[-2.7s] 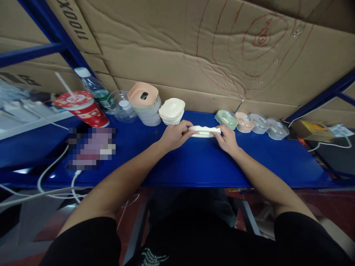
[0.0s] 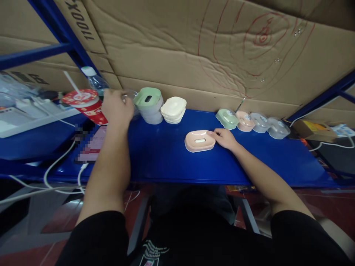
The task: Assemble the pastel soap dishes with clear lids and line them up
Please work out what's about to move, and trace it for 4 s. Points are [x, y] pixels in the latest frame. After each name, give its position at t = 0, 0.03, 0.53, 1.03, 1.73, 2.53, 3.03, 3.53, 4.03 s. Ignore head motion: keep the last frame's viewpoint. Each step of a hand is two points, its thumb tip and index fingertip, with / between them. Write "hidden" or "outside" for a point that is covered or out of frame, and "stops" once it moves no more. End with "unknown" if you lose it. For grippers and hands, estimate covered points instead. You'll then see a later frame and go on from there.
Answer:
pink soap dish tray: [200, 140] [200, 140] [200, 140] [200, 140] [200, 140] [201, 140] [218, 134] [232, 138] [250, 139]
clear soap dish lid: [130, 100] [130, 99] [129, 103] [175, 88] [201, 136] [201, 136] [219, 131] [232, 136] [251, 137]
left hand: [130, 99]/[129, 97] [132, 103]/[130, 101] [133, 105]/[125, 105] [154, 96]/[151, 92] [193, 128]/[194, 134] [194, 130]/[193, 127] [196, 133]/[195, 128] [197, 138]/[197, 131] [196, 140]/[196, 133]
right hand: [208, 131]/[216, 139] [208, 132]/[216, 139] [208, 132]/[215, 139] [209, 133]/[214, 118] [209, 150]/[207, 126] [209, 145]/[208, 121] [212, 134]/[217, 127] [221, 126]/[226, 128] [214, 129]/[216, 128]

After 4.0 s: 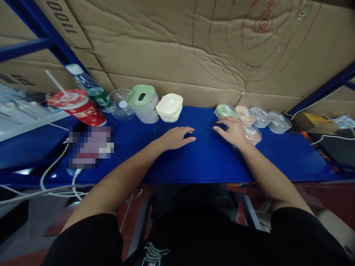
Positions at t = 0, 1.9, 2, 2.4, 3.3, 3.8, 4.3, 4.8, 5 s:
pink soap dish tray: [251, 136] [294, 140] [301, 144] [298, 144] stops
clear soap dish lid: [252, 134] [295, 138] [302, 143] [299, 142] stops
cream soap dish base: [169, 105] [169, 105] [169, 105] [169, 105] [200, 127] [196, 135] stops
green soap dish tray: [141, 97] [141, 97] [141, 97] [141, 97] [141, 97] [144, 93] [143, 94] [149, 82] [187, 118]
left hand: [195, 138]/[195, 131] [193, 135]/[193, 127] [189, 128]/[189, 119] [169, 117]/[167, 114] [186, 124]/[185, 121] [157, 106]/[151, 97] [149, 107]/[139, 99] [151, 100]/[142, 89] [176, 113]/[174, 106]
right hand: [213, 127]/[215, 125] [289, 148]/[286, 151] [274, 143]/[271, 146] [205, 130]/[200, 133] [210, 120]/[209, 118] [203, 133]/[202, 126] [203, 133]/[202, 126] [204, 129]/[203, 121] [205, 125]/[206, 118]

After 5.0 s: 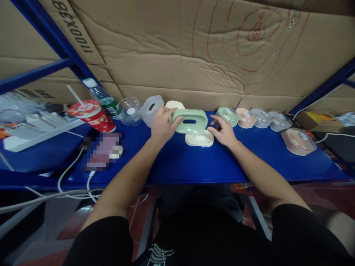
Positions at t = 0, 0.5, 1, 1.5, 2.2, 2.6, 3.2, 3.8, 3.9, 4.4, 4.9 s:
green soap dish tray: [190, 121] [200, 134] [199, 136] [199, 136] [199, 136] [199, 136] [199, 136] [200, 137] [200, 136] [212, 119] [211, 118]
clear soap dish lid: [129, 110] [129, 110] [130, 105] [130, 108] [191, 114] [198, 131] [200, 134] [200, 134] [200, 133] [212, 117] [211, 116]
left hand: [180, 117]/[177, 111] [192, 130]/[192, 126] [139, 110]/[135, 107] [137, 116]/[135, 112] [180, 114]/[178, 105] [189, 122]/[190, 118] [194, 130]/[193, 127] [191, 132]/[192, 127] [191, 130]/[191, 125] [182, 123]/[180, 117] [174, 122]/[175, 120]
right hand: [207, 127]/[208, 120] [209, 129]/[215, 138] [205, 129]/[214, 138] [205, 130]/[215, 138] [204, 130]/[212, 109] [200, 142]/[204, 119] [204, 148]/[202, 122] [203, 149]/[202, 123] [203, 147]/[201, 122] [207, 129]/[212, 116] [207, 129]/[208, 118]

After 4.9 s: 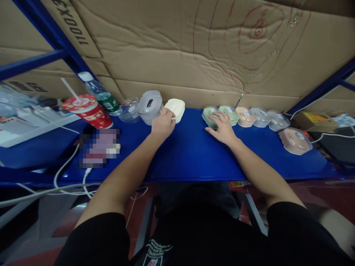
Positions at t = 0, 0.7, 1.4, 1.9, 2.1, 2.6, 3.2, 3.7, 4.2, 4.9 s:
cream soap dish base: [175, 109] [196, 133] [196, 143] [196, 143] [196, 143] [196, 143] hidden hidden hidden hidden
lavender soap dish tray: [149, 103] [149, 103] [152, 102] [169, 101] [195, 117] [198, 126] [195, 140] stops
clear soap dish lid: [129, 109] [129, 109] [129, 109] [129, 109] [129, 109] [129, 109] [129, 109] [129, 109] [137, 104] [132, 106]
left hand: [173, 120]/[174, 118] [184, 126]/[185, 125] [159, 114]/[151, 110] [160, 108]/[159, 99] [182, 117]/[180, 109] [186, 122]/[188, 114] [189, 131]/[188, 130] [157, 118]/[154, 117] [144, 106]/[139, 104] [133, 111]/[126, 107]
right hand: [206, 128]/[207, 117] [203, 131]/[201, 125] [201, 139]/[200, 134] [200, 134]/[202, 121] [202, 129]/[207, 118] [207, 126]/[215, 140] [202, 141]/[215, 148] [201, 139]/[214, 147] stops

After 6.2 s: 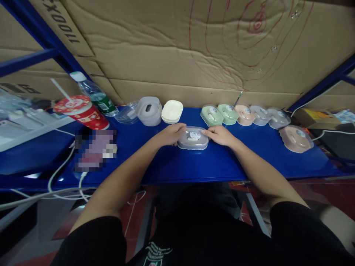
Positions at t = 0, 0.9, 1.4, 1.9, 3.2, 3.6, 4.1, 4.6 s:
lavender soap dish tray: [194, 140] [212, 147] [243, 136] [257, 139] [264, 135] stops
clear soap dish lid: [194, 135] [211, 144] [243, 133] [258, 138] [265, 132] stops
cream soap dish base: [172, 110] [172, 110] [172, 110] [172, 108] [191, 140] stops
lavender soap dish tray: [149, 109] [149, 109] [149, 109] [149, 109] [149, 109] [151, 107] [162, 93] [197, 130]
left hand: [187, 130]/[188, 128] [202, 152]/[209, 133] [186, 133]/[188, 124] [182, 126]/[181, 119] [179, 127]/[178, 120] [154, 117]/[151, 116] [159, 106]/[153, 100] [184, 125]/[183, 124]
right hand: [200, 131]/[210, 140] [202, 133]/[201, 136] [208, 141]/[218, 142] [231, 129]/[245, 135] [201, 140]/[202, 137] [203, 139]/[202, 135] [203, 135]/[202, 125] [205, 126]/[212, 136]

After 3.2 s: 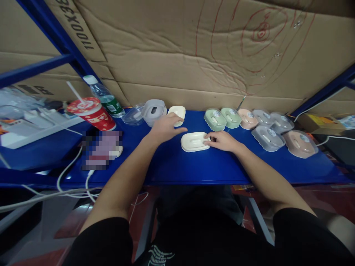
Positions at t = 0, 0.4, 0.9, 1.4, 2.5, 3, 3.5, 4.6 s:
lavender soap dish tray: [154, 110] [156, 108] [168, 96] [201, 132] [198, 139] [198, 139] [198, 139] [213, 144]
clear soap dish lid: [134, 114] [134, 114] [134, 114] [134, 114] [138, 110] [194, 122] [198, 133] [213, 140]
left hand: [183, 129]/[182, 122] [159, 119]/[156, 118] [164, 108]/[159, 102] [188, 127]/[187, 126] [142, 114]/[134, 111] [183, 115]/[182, 108] unknown
right hand: [205, 142]/[205, 139] [206, 141]/[206, 137] [206, 137]/[206, 127] [209, 128]/[215, 138] [205, 135]/[216, 143] [211, 127]/[210, 130] [207, 129]/[216, 144] [210, 129]/[215, 131]

